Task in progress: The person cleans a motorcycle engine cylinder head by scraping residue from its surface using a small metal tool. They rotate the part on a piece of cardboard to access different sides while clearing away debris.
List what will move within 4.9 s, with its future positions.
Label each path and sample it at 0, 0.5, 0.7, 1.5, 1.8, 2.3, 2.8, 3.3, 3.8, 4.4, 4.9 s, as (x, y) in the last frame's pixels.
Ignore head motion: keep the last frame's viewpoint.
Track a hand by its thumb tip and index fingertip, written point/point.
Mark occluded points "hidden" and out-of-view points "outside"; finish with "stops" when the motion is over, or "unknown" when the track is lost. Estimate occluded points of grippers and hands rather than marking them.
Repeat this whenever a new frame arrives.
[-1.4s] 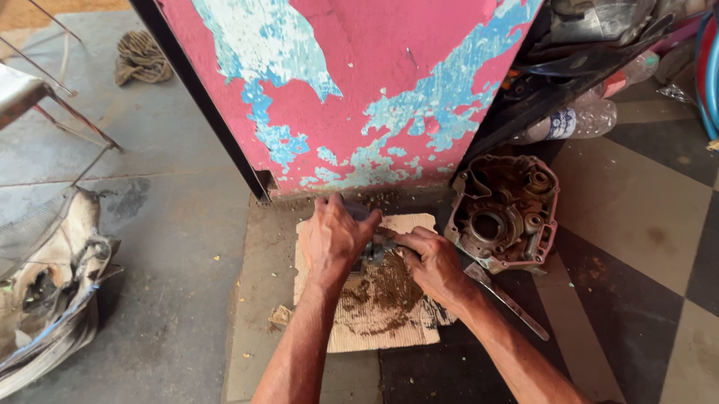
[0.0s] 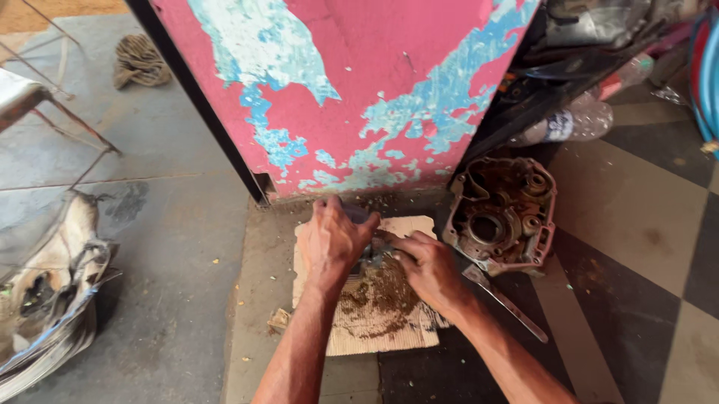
right hand: (398, 257)/(388, 247) (392, 260)/(382, 249) (400, 260)/(394, 248) (389, 252)/(379, 247) (394, 241)/(390, 235) (396, 247)/(388, 244) stops

